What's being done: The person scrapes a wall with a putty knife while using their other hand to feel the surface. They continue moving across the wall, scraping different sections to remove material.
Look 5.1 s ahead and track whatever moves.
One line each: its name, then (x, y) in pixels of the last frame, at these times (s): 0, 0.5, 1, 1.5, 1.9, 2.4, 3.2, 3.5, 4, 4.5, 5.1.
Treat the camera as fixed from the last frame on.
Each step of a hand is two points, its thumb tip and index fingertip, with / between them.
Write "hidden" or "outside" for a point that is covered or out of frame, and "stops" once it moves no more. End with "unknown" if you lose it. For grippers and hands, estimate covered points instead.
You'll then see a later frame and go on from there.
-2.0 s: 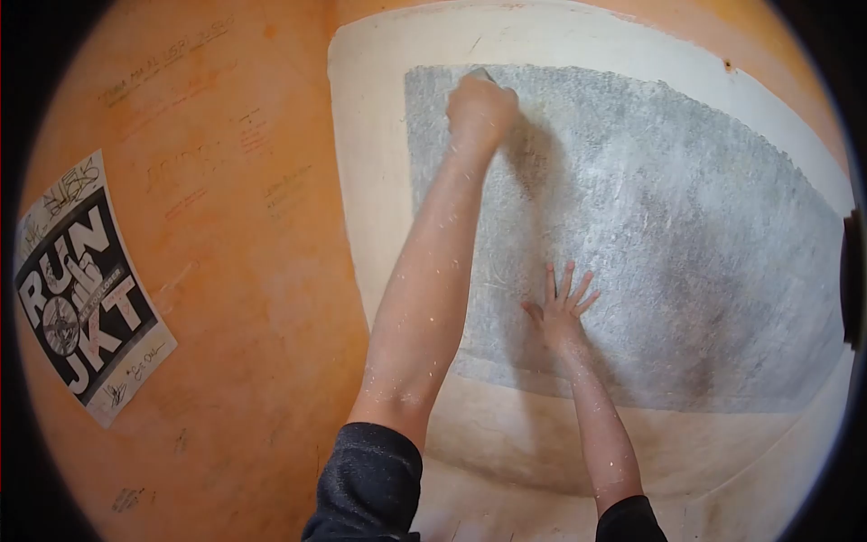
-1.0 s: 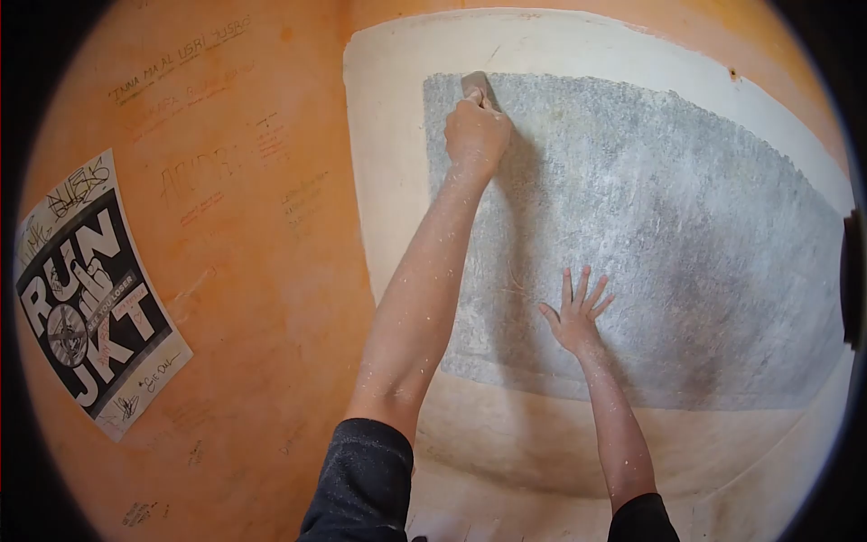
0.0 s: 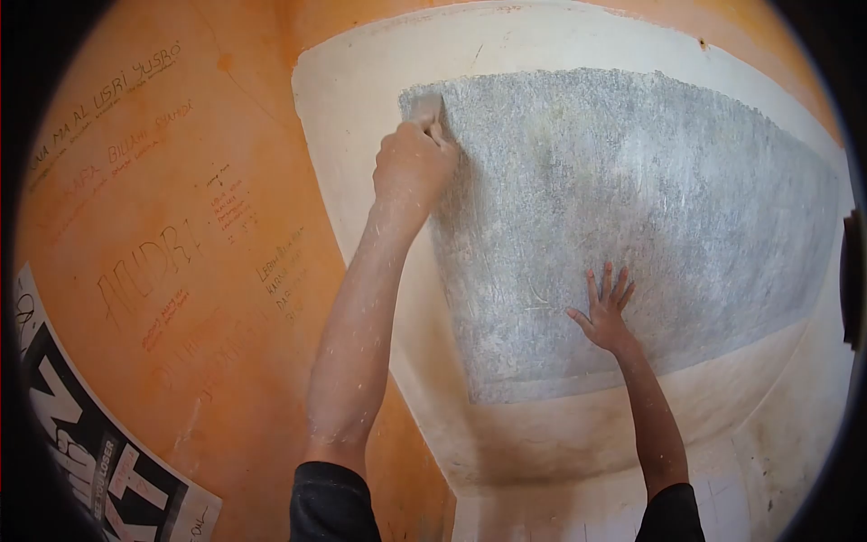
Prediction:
putty knife with green handle: (425, 119) (468, 131) (560, 99) (591, 95) (610, 107) (595, 93) (571, 95) (559, 96) (554, 88) (536, 92) (548, 92)
left hand: (438, 127)/(426, 116) (477, 155)/(473, 127) (567, 119)/(556, 102) (602, 116)/(584, 110) (616, 117)/(598, 110) (609, 108)/(590, 110) (579, 109)/(560, 106) (572, 108)/(554, 112) (570, 115)/(555, 117) (557, 120)/(535, 122) (558, 113)/(542, 122)
right hand: (569, 312)/(590, 273) (573, 319)/(610, 280) (597, 368)/(641, 337) (600, 374)/(634, 342) (608, 379)/(633, 346) (618, 377)/(634, 347) (618, 379)/(636, 347) (629, 346)/(647, 318) (640, 231)/(649, 204) stops

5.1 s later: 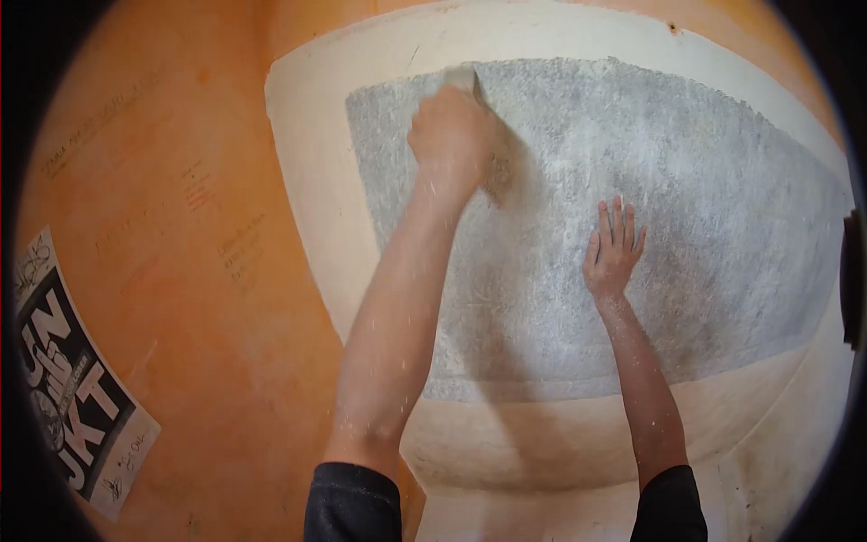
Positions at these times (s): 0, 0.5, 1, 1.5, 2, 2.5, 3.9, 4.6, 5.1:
putty knife with green handle: (459, 84) (457, 82) (438, 87) (440, 94) (420, 92) (409, 97) (437, 101) (416, 102) (404, 102)
left hand: (466, 103)/(459, 115) (477, 117)/(463, 117) (450, 102)/(440, 112) (446, 109)/(435, 118) (429, 106)/(422, 115) (419, 118)/(414, 120) (449, 118)/(445, 117) (419, 110)/(414, 119) (417, 118)/(413, 110)

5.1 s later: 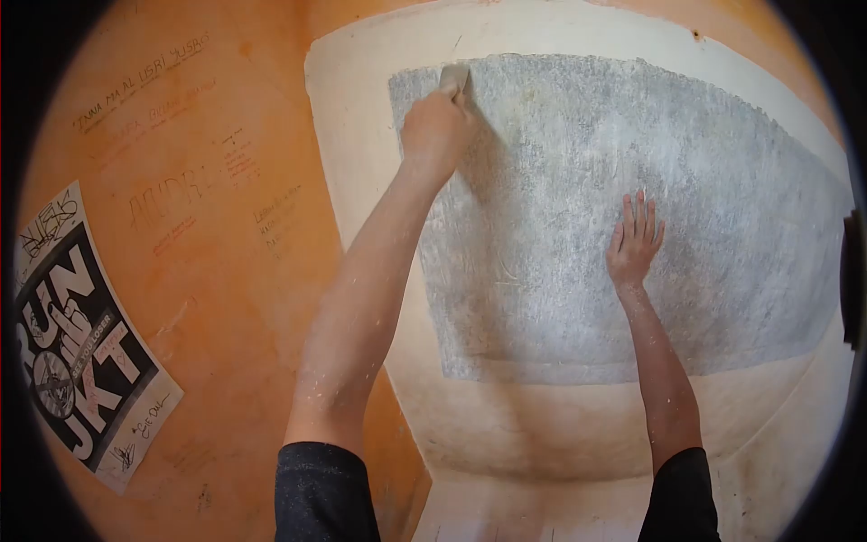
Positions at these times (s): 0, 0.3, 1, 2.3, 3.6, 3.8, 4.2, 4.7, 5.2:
putty knife with green handle: (451, 85) (444, 84) (459, 53) (511, 315) (500, 309) (499, 303) (497, 304) (508, 304) (501, 301)
left hand: (464, 101)/(458, 94) (453, 99)/(449, 86) (468, 70)/(459, 59) (519, 331)/(506, 317) (511, 318)/(515, 323) (509, 313)/(513, 319) (510, 312)/(515, 315) (523, 313)/(527, 315) (517, 314)/(519, 316)
right hand: (621, 223)/(627, 196) (620, 223)/(627, 196) (621, 228)/(626, 201) (607, 255)/(618, 217) (587, 317)/(625, 290) (588, 315)/(626, 290) (589, 318)/(626, 293) stops

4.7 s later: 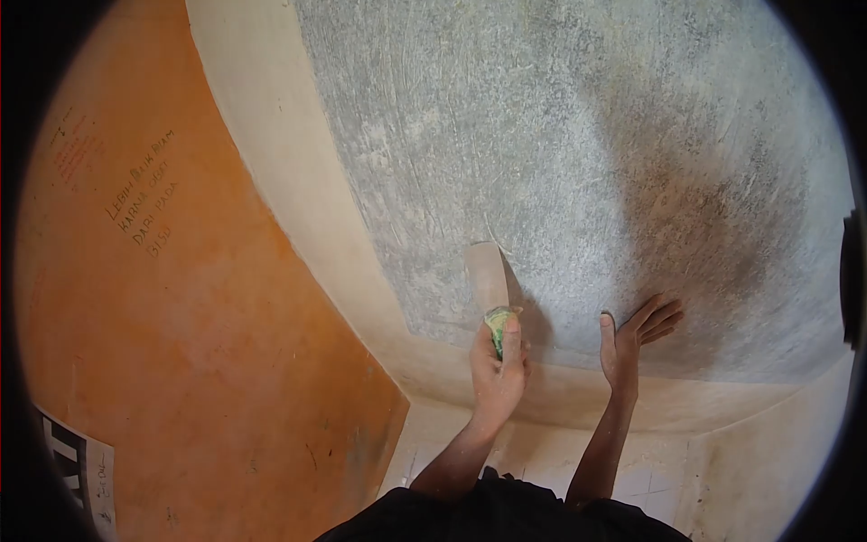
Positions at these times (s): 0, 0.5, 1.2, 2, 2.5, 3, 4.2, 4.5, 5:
putty knife with green handle: (493, 295) (483, 288) (487, 305) (487, 307) (480, 312) (479, 314) (460, 289) (436, 291) (414, 292)
left hand: (514, 318)/(520, 313) (504, 316)/(508, 311) (500, 327)/(506, 322) (499, 331)/(505, 327) (492, 333)/(498, 331) (492, 333)/(494, 329) (464, 320)/(483, 324) (430, 309)/(458, 318) (393, 301)/(425, 324)

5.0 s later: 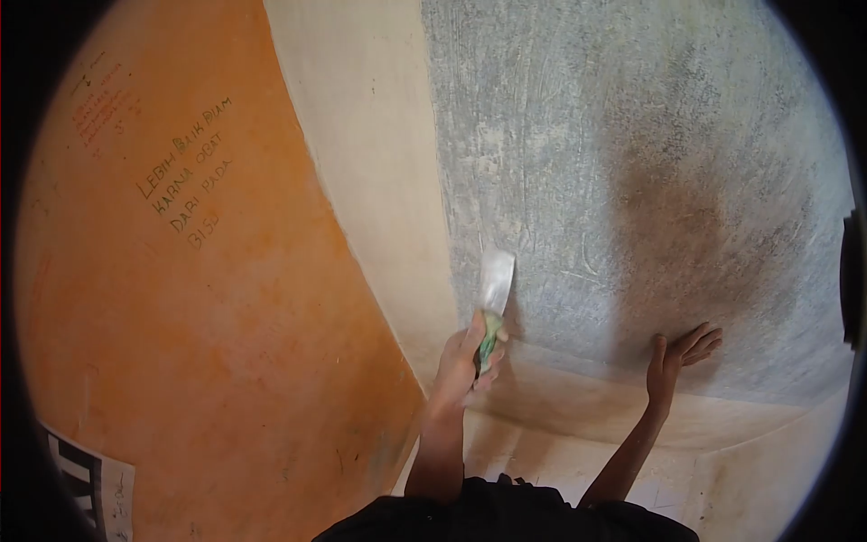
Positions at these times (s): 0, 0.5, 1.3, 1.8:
putty knife with green handle: (493, 305) (475, 297) (470, 289) (476, 296)
left hand: (472, 313)/(501, 338) (463, 308)/(486, 335) (461, 297)/(487, 318) (470, 312)/(490, 326)
right hand: (663, 334)/(709, 324) (630, 344)/(672, 330) unknown

